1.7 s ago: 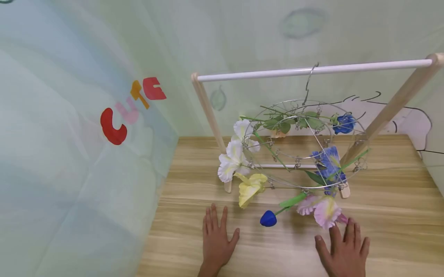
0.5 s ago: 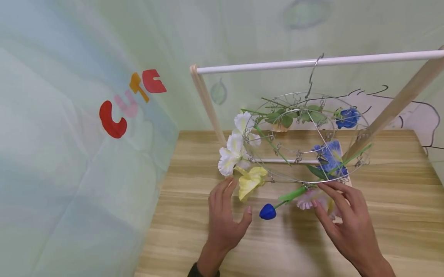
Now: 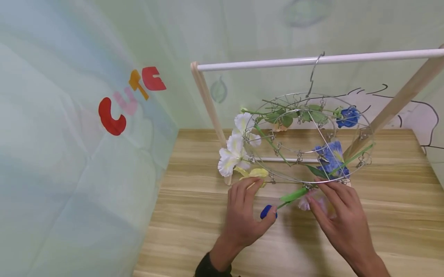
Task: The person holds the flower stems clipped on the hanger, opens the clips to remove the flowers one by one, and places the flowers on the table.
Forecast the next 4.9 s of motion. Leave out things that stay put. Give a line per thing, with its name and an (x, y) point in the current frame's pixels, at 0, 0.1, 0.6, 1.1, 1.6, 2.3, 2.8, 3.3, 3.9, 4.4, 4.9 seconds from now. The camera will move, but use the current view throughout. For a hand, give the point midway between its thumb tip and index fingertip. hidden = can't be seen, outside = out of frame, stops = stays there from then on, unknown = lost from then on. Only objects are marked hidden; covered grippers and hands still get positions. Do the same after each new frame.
blue tulip with green stem: (294, 195) (294, 195) (294, 195) (295, 196) (295, 196) (294, 198) (296, 199) (296, 200) (294, 203) (284, 207) (274, 211)
left hand: (260, 192) (266, 194) (281, 193) (285, 195) (283, 196) (278, 198) (279, 200) (279, 200) (276, 204) (264, 210) (253, 214)
right hand: (301, 190) (300, 190) (295, 187) (294, 188) (291, 190) (285, 188) (286, 191) (287, 190) (288, 191) (295, 188) (297, 187)

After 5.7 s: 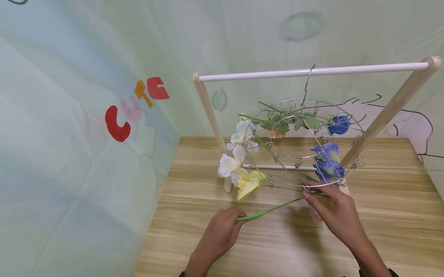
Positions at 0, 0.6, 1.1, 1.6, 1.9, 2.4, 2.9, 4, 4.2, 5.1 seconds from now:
blue tulip with green stem: (255, 216) (243, 212) (238, 209) (229, 211) (231, 212) (231, 218) (230, 218) (227, 209) (227, 209) (200, 192)
left hand: (237, 218) (224, 213) (215, 206) (212, 203) (213, 203) (216, 206) (217, 206) (222, 209) (223, 210) (194, 193)
right hand: (293, 188) (303, 195) (286, 214) (232, 218) (229, 207) (225, 215) (223, 219) (223, 216) (223, 216) (235, 219)

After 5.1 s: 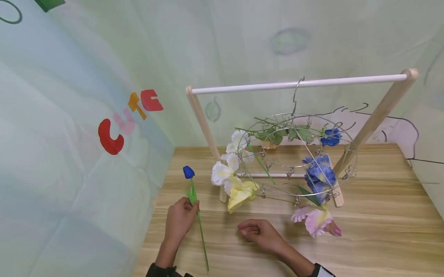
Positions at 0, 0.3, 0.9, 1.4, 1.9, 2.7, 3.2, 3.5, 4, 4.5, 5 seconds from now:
blue tulip with green stem: (195, 202) (191, 194) (175, 184) (173, 173) (175, 171) (176, 172) stops
left hand: (189, 203) (183, 195) (168, 181) (164, 173) (165, 173) (165, 177) (167, 178) (167, 178) (166, 179) (166, 180) (167, 174)
right hand: (232, 229) (237, 228) (240, 230) (245, 228) (248, 228) (249, 228) (249, 227) (249, 226) (248, 224) (249, 219) (248, 214)

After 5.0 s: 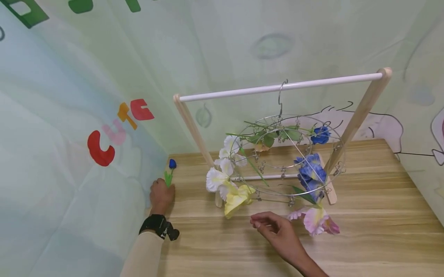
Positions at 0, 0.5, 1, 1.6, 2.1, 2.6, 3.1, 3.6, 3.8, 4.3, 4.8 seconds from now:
left hand: (162, 184) (164, 179) (169, 175) (176, 171) (181, 170) (183, 171) (189, 173) (208, 177) (215, 180) (232, 188) (239, 193)
right hand: (245, 218) (245, 217) (250, 211) (254, 206) (253, 203) (252, 202) (251, 200) (249, 199) (248, 197) stops

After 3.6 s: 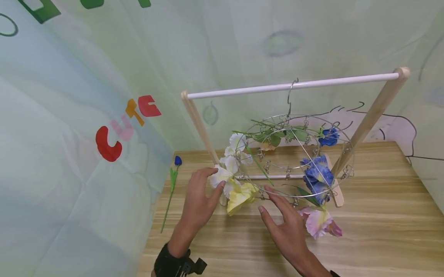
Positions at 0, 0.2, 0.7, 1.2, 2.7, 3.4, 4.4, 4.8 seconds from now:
yellow iris with stem: (241, 195) (241, 195) (241, 195) (248, 193) (253, 190) (251, 190) (243, 193) (235, 190)
left hand: (213, 176) (220, 179) (237, 187) (244, 192) (251, 202) (249, 201) (238, 204) (231, 203)

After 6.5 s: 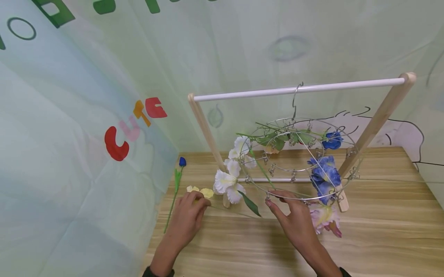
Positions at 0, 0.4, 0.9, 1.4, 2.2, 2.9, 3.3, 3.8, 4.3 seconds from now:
yellow iris with stem: (204, 193) (199, 189) (193, 183) (198, 187) (209, 197) (204, 193) (193, 176) (191, 168) (192, 166)
left hand: (201, 205) (194, 202) (184, 196) (182, 193) (195, 212) (189, 209) (178, 192) (177, 183) (179, 180)

